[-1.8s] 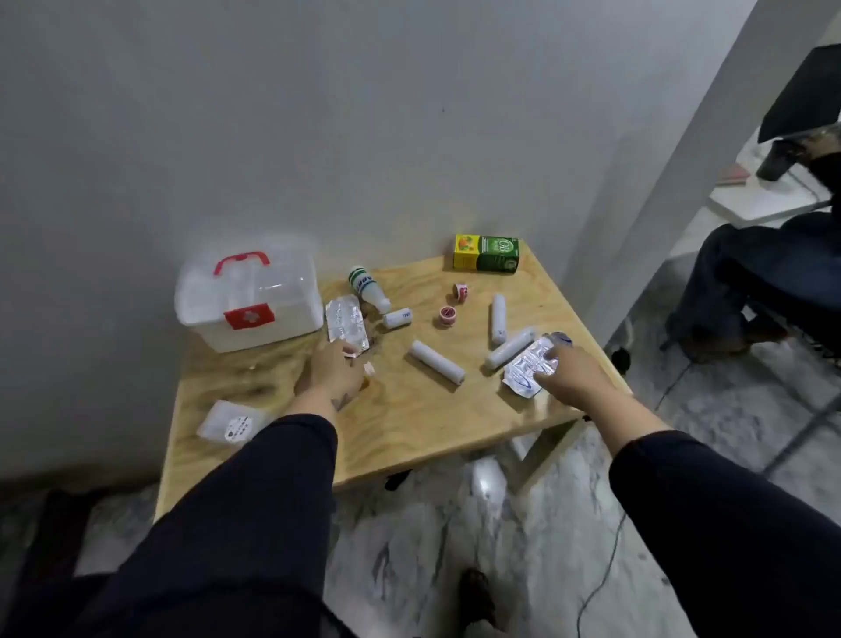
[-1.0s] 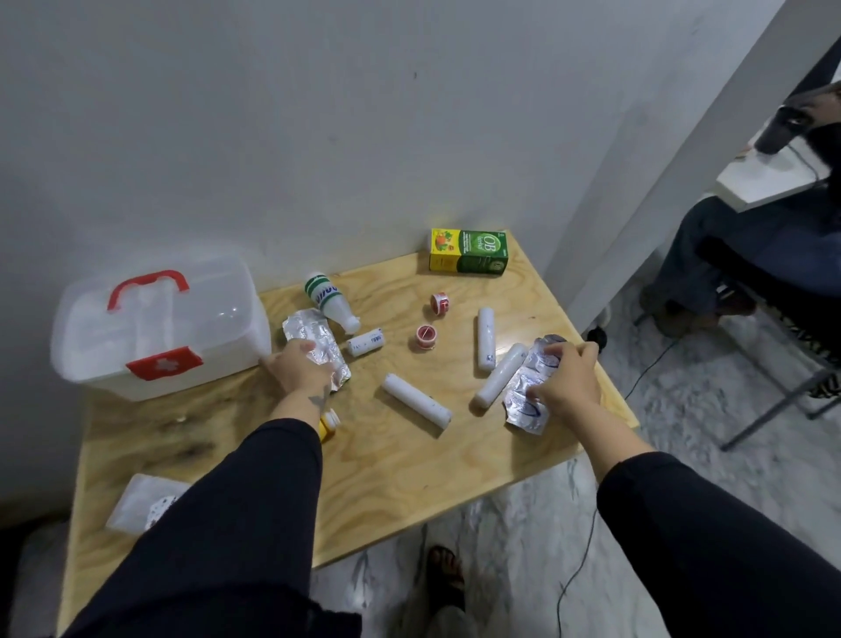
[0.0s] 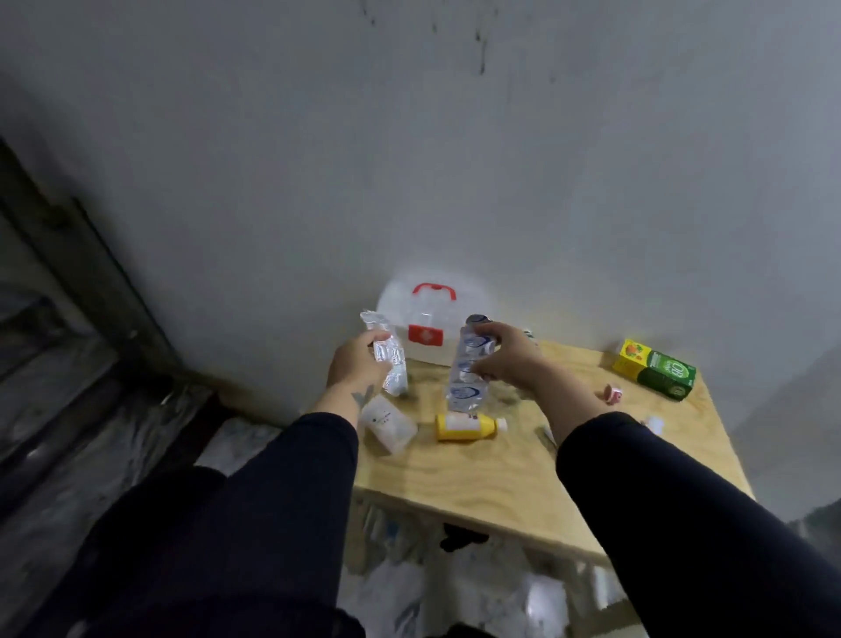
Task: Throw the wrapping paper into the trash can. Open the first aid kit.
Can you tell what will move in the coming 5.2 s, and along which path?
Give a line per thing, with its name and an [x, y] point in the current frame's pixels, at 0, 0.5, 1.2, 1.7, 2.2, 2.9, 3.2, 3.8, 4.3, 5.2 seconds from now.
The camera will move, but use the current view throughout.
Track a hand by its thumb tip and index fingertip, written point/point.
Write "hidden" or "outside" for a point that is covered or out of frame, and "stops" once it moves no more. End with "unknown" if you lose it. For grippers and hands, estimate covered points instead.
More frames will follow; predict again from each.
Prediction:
silver foil wrapper: [388, 353] [160, 467] [119, 542] hidden hidden hidden hidden hidden hidden hidden
foil wrapper with blue print: [469, 366] [249, 423] [155, 515] hidden hidden hidden hidden hidden hidden hidden
left hand: [384, 364]/[389, 335] [150, 485]/[147, 446] [107, 549]/[113, 529] [118, 541]/[117, 526] [131, 405]/[141, 387] [374, 314]/[392, 296] [402, 322]/[416, 284] [403, 323]/[418, 283] [411, 290]/[425, 255] [422, 247]/[431, 214]
right hand: [475, 370]/[473, 331] [257, 426]/[239, 391] [152, 508]/[153, 488] [148, 517]/[151, 498] [159, 402]/[163, 380] [425, 330]/[427, 304] [425, 341]/[433, 301] [427, 342]/[432, 314] [439, 296]/[442, 277] [450, 340]/[491, 327]

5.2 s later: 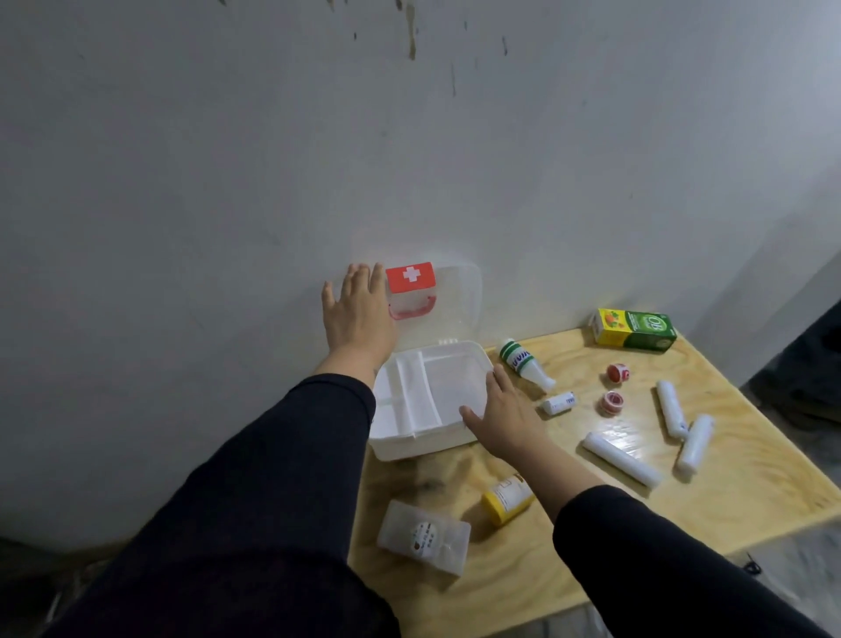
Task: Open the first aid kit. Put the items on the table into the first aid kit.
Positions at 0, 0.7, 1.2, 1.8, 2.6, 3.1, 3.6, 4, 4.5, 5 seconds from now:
green and yellow carton: [633, 329] [633, 329] [633, 329] [627, 327] [501, 351] [441, 384] [441, 392] [449, 403] stops
small clear plastic case with label: [424, 537] [424, 537] [424, 537] [424, 537] [424, 537] [424, 537] [424, 537] [424, 537] [416, 532] [493, 436]
left hand: [380, 304]/[372, 257] [533, 390]/[528, 358] [607, 346]/[590, 324] [598, 347]/[583, 330] [455, 410]/[423, 384] [441, 415]/[394, 384] [441, 415]/[396, 382] [407, 417]/[380, 386] [396, 426]/[377, 402] [411, 412]/[382, 386]
right hand: [459, 402]/[492, 363] [602, 393]/[610, 364] [669, 350]/[660, 326] [665, 340]/[641, 319] [534, 356]/[512, 323] [462, 375]/[446, 358] [450, 389]/[435, 360] [447, 410]/[439, 406] [432, 561]/[423, 514] [520, 448]/[495, 417]

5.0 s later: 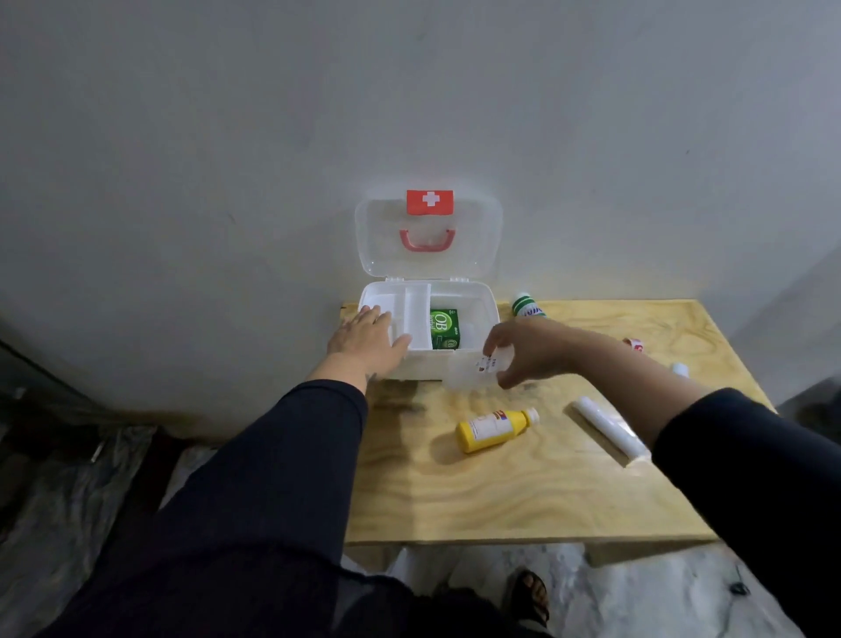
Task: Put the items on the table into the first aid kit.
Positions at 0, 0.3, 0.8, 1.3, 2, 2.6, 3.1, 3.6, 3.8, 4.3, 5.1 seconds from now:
small clear plastic case with label: [476, 367] [486, 302] [444, 314] [441, 318] stops
yellow bottle with white cap: [494, 429] [494, 429] [494, 429] [494, 429] [494, 429] [503, 385] [497, 273] [468, 316] [469, 318] [470, 311] [470, 311]
white bottle with green stripes: [528, 309] [528, 309] [528, 309] [528, 309] [528, 309] [528, 309] [528, 309] [528, 309] [528, 309] [528, 309] [552, 299]
left hand: [405, 333]/[386, 307] [428, 339]/[400, 309] [422, 340]/[399, 307] stops
right hand: [499, 381]/[483, 352] [506, 315]/[497, 287] [455, 325]/[445, 295] [443, 323]/[441, 300] [542, 427]/[511, 412] [524, 364]/[516, 346] [516, 238]/[508, 219] [475, 290]/[466, 278] [477, 286]/[473, 275] [547, 332]/[552, 313] [559, 275]/[561, 265]

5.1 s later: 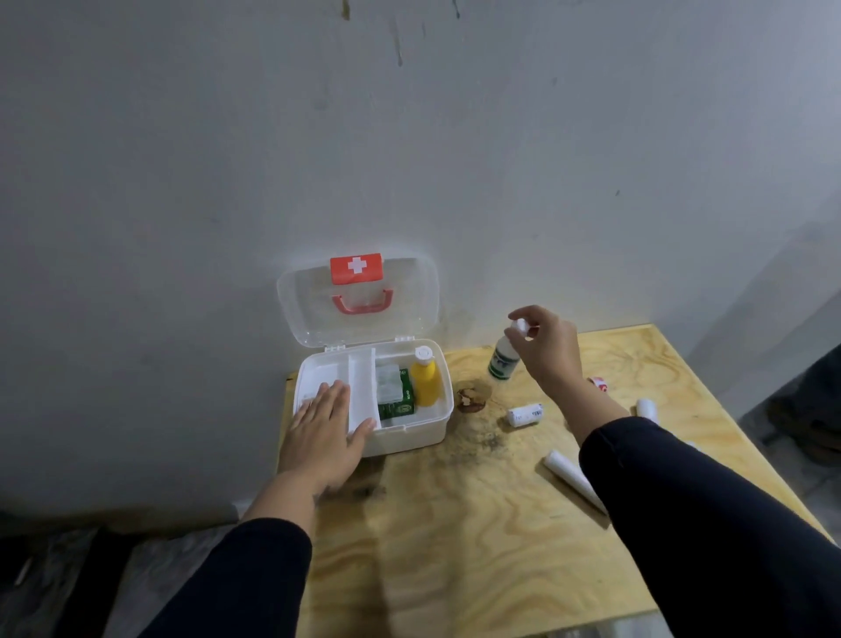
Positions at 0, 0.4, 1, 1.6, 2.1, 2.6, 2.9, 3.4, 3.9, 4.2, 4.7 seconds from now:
white bottle with green stripes: [507, 351] [455, 335] [424, 398] [426, 393] stops
long white bandage roll: [671, 469] [671, 469] [671, 469] [668, 475] [665, 479] [663, 440] [663, 419] [547, 327] [379, 353] [385, 391] [393, 398]
long white bandage roll: [645, 410] [645, 410] [645, 410] [645, 410] [645, 410] [649, 430] [657, 441] [558, 352] [393, 360] [401, 383] [413, 416]
longest white bandage roll: [576, 480] [576, 480] [576, 480] [576, 480] [576, 480] [576, 480] [576, 480] [576, 480] [576, 480] [576, 480] [552, 452]
left hand: [368, 413]/[344, 376] [369, 415]/[344, 384] [370, 414]/[344, 377] [483, 354]/[489, 347] [578, 425]/[582, 425] [586, 408]/[585, 411] [584, 406]/[584, 409] [486, 370]/[487, 364] [369, 430]/[346, 408] [363, 426]/[341, 413] [374, 411]/[343, 380]
right hand: [509, 327]/[511, 316] [461, 298]/[465, 283] [418, 383]/[419, 367] [598, 401]/[592, 395] [672, 451]/[677, 446] [656, 413]/[664, 404] [653, 419]/[664, 385] [543, 334]/[556, 290] [370, 369]/[381, 323] [386, 406]/[381, 371] [424, 372]/[412, 353]

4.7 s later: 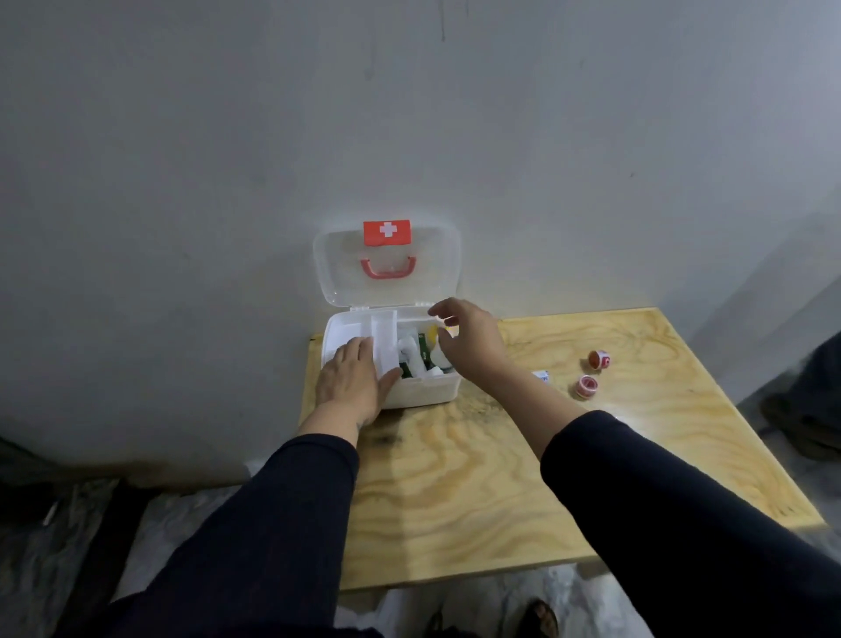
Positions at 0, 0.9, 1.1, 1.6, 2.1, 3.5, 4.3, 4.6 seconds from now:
longest white bandage roll: [559, 414] [522, 371] [576, 385] [476, 304] [350, 332] [384, 346] stops
small red and white tape roll: [586, 385] [586, 385] [586, 385] [586, 385] [586, 385] [586, 385] [577, 356] [532, 297]
left hand: [396, 363]/[367, 336] [407, 366]/[375, 336] [406, 366]/[376, 336] [407, 364]/[370, 327] [379, 374]/[326, 332] [549, 364]/[536, 351] [551, 365]/[537, 359] [495, 316]/[489, 307]
right hand: [444, 329]/[433, 313] [534, 374]/[517, 352] [532, 377]/[517, 375] [476, 303]/[470, 291] [344, 341]/[339, 329] [605, 354]/[603, 351] [578, 362]/[565, 353] [525, 310]/[515, 293]

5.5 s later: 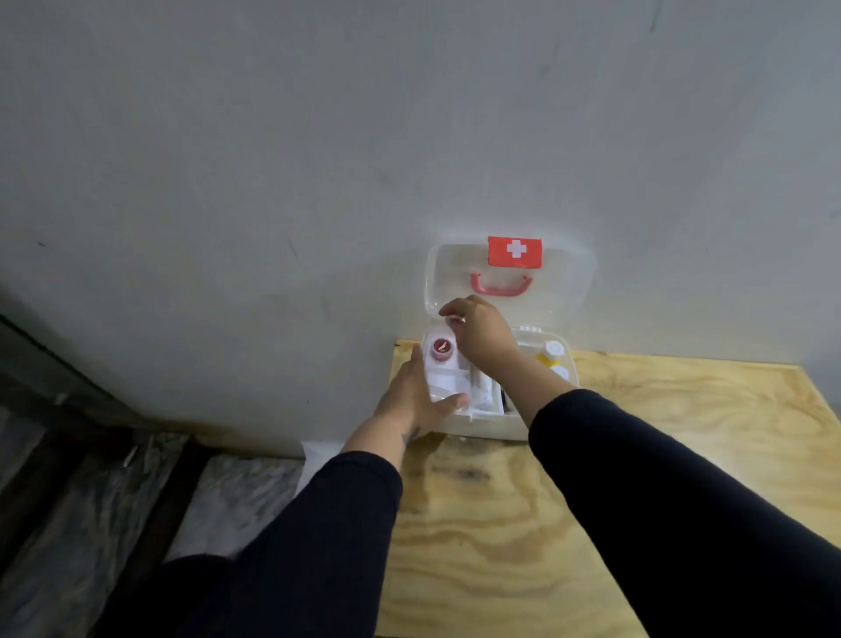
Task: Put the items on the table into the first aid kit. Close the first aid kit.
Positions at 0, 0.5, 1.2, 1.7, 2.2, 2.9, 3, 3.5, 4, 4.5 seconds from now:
first aid kit with clear lid and red latch: [503, 346] [503, 346] [503, 346] [503, 346] [498, 356] [503, 393] [502, 391] [510, 382] [508, 383] [503, 365]
small red and white tape roll: [456, 320] [458, 354] [456, 359] [462, 356] [462, 356] [462, 356] [462, 356] [462, 356] [462, 356] hidden
left hand: [475, 394]/[433, 346] [475, 395]/[429, 342] [469, 394]/[417, 340] [453, 327]/[411, 298] [461, 259]/[441, 233] [476, 423]/[444, 362] [478, 422]/[443, 362] [486, 401]/[450, 343] [476, 424]/[450, 370] [478, 384]/[474, 331]
right hand: [454, 324]/[443, 313] [469, 343]/[467, 341] [469, 347]/[459, 344] [518, 326]/[508, 312] [530, 269]/[544, 236] [534, 410]/[557, 384] [536, 407]/[557, 395] [538, 393]/[553, 378] [541, 411]/[558, 391] [533, 400]/[523, 344]

